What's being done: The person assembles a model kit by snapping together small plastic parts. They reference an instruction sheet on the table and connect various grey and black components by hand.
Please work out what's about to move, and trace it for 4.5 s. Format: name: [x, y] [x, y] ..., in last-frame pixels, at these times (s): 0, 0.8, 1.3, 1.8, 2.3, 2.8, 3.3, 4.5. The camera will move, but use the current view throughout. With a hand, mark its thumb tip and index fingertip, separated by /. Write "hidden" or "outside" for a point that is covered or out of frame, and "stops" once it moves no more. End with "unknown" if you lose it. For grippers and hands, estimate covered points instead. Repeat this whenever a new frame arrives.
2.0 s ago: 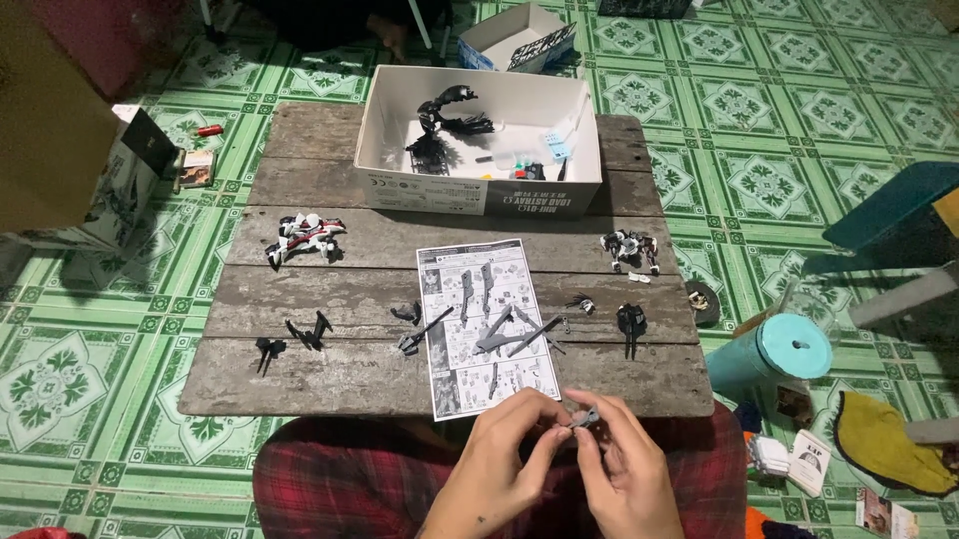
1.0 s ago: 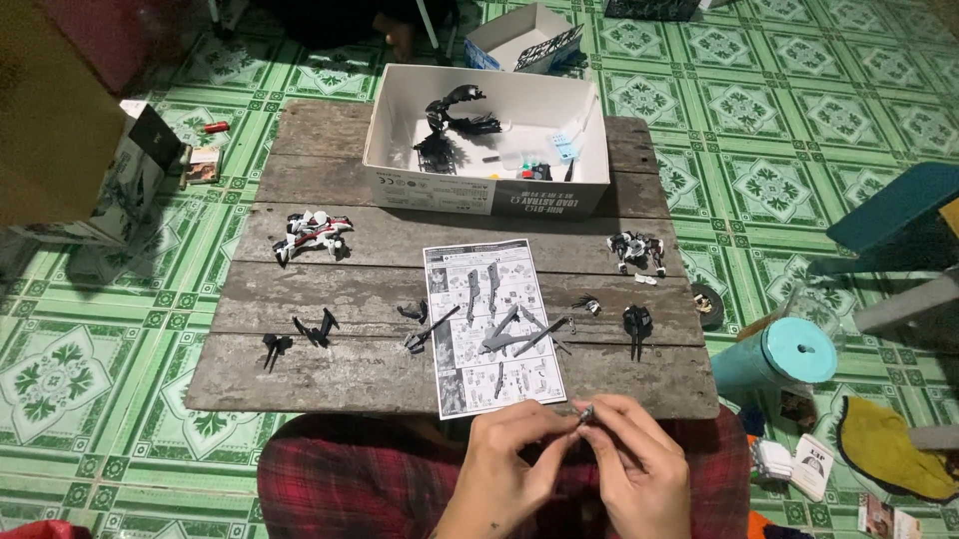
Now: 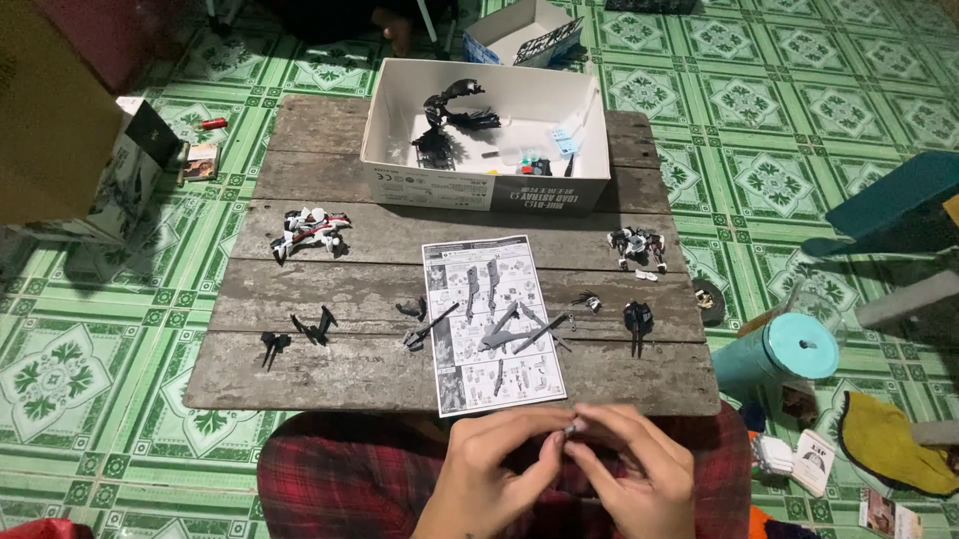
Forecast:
slim grey plastic model part: [574, 428] [570, 425] [567, 424] [579, 447] [576, 435] [573, 424] [570, 413] [574, 413]
left hand: [561, 439]/[571, 425] [554, 445]/[542, 441] [561, 431]/[570, 416] [570, 451]/[580, 440] [572, 439]/[572, 428] [570, 438]/[552, 440] [565, 421]/[563, 411] [562, 428]/[581, 394]
right hand: [568, 441]/[580, 408] [562, 464]/[540, 427] [593, 441]/[576, 414] [599, 453]/[588, 443] [588, 470]/[572, 433] [568, 447]/[551, 408] [574, 430]/[579, 395] [577, 428]/[586, 404]

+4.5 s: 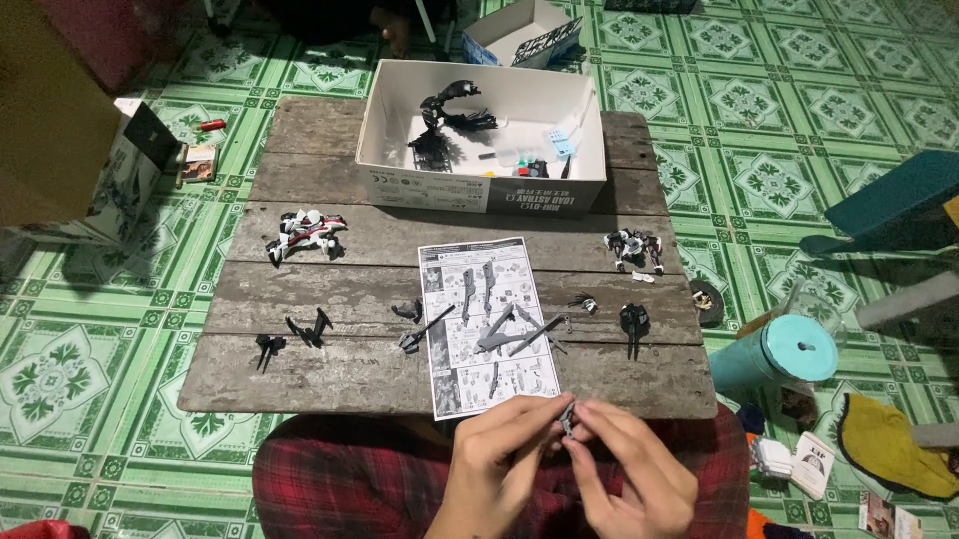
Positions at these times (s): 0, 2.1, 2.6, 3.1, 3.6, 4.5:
slim grey plastic model part: [568, 418] [475, 283] [494, 306] [487, 335] [523, 378] [546, 408]
left hand: [556, 433]/[575, 398] [470, 280]/[481, 273] [463, 299]/[477, 290] [466, 322]/[476, 316] [518, 366]/[527, 345] [539, 416]/[547, 404]

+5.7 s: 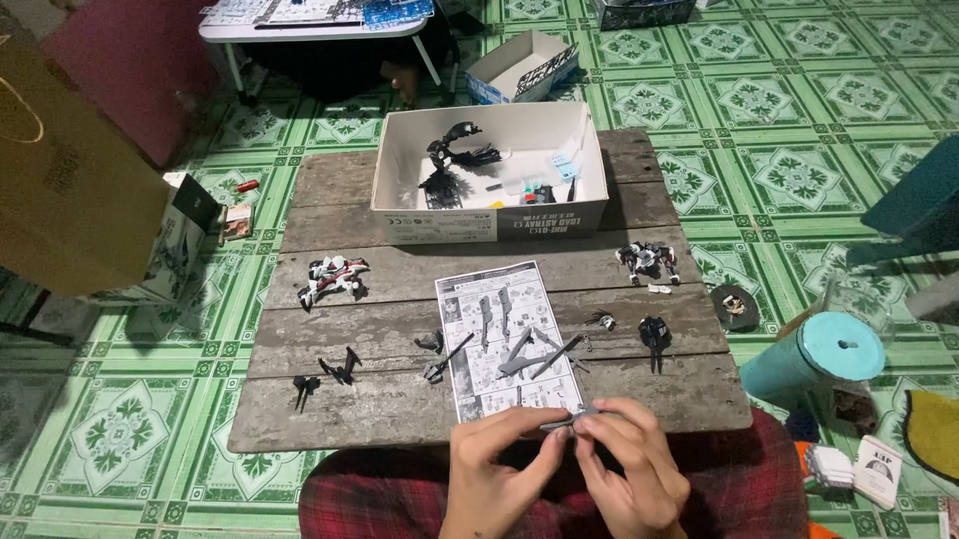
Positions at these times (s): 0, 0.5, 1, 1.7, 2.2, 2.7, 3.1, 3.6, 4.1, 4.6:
slim grey plastic model part: [565, 422] [563, 423] [566, 414] [568, 415] [543, 410] [551, 416] [535, 413] [536, 411] [539, 420] [545, 427]
left hand: [564, 430]/[567, 420] [564, 426]/[565, 417] [563, 425]/[560, 415] [568, 421]/[568, 408] [547, 411]/[548, 390] [550, 416]/[548, 395] [535, 409]/[543, 397] [536, 410]/[550, 399] [539, 417]/[547, 408] [545, 425]/[553, 415]
right hand: [580, 427]/[589, 420] [577, 421]/[589, 408] [579, 414]/[595, 392] [580, 415]/[600, 397] [562, 405]/[583, 389] [570, 406]/[588, 382] [560, 407]/[578, 383] [565, 414]/[574, 390] [567, 417]/[584, 395] [573, 418]/[600, 399]

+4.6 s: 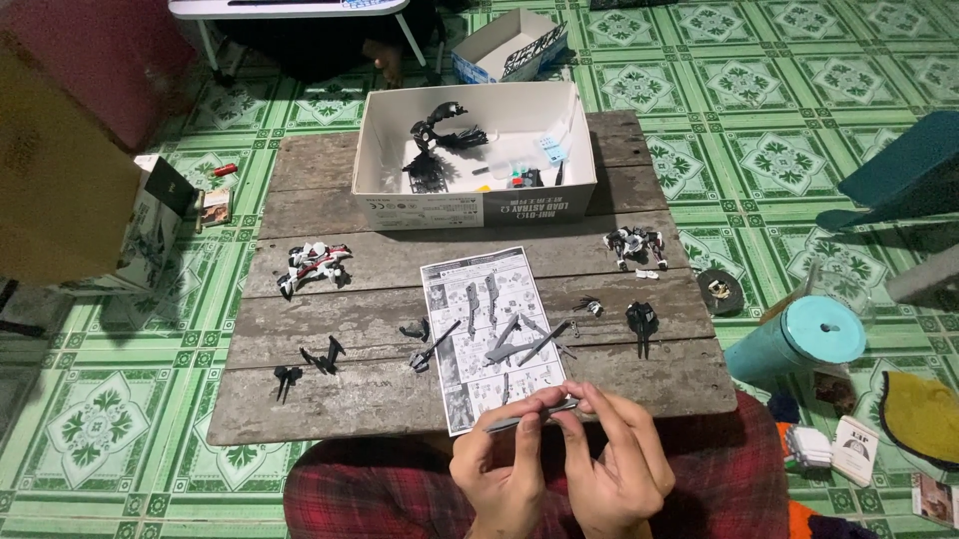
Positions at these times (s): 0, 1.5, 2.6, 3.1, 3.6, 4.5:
slim grey plastic model part: [532, 415] [533, 414] [581, 431] [573, 447] [569, 447] [559, 399]
left hand: [532, 413]/[540, 403] [540, 417]/[531, 385] [584, 443]/[586, 426] [569, 450]/[568, 451] [568, 452]/[566, 455] [553, 406]/[549, 371]
right hand: [560, 406]/[587, 386] [572, 420]/[575, 408] [586, 450]/[592, 417] [573, 462]/[576, 426] [576, 465]/[570, 426] [577, 404]/[579, 395]

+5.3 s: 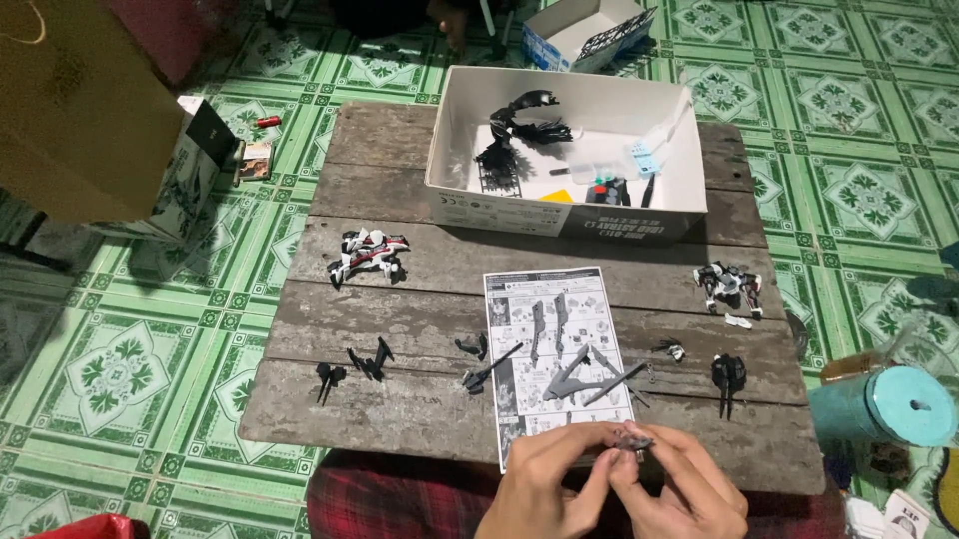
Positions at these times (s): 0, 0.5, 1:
left hand: [616, 449]/[622, 432] [605, 444]/[601, 425] [612, 446]/[613, 427]
right hand: [627, 437]/[626, 423] [612, 463]/[603, 439] [640, 496]/[629, 456]

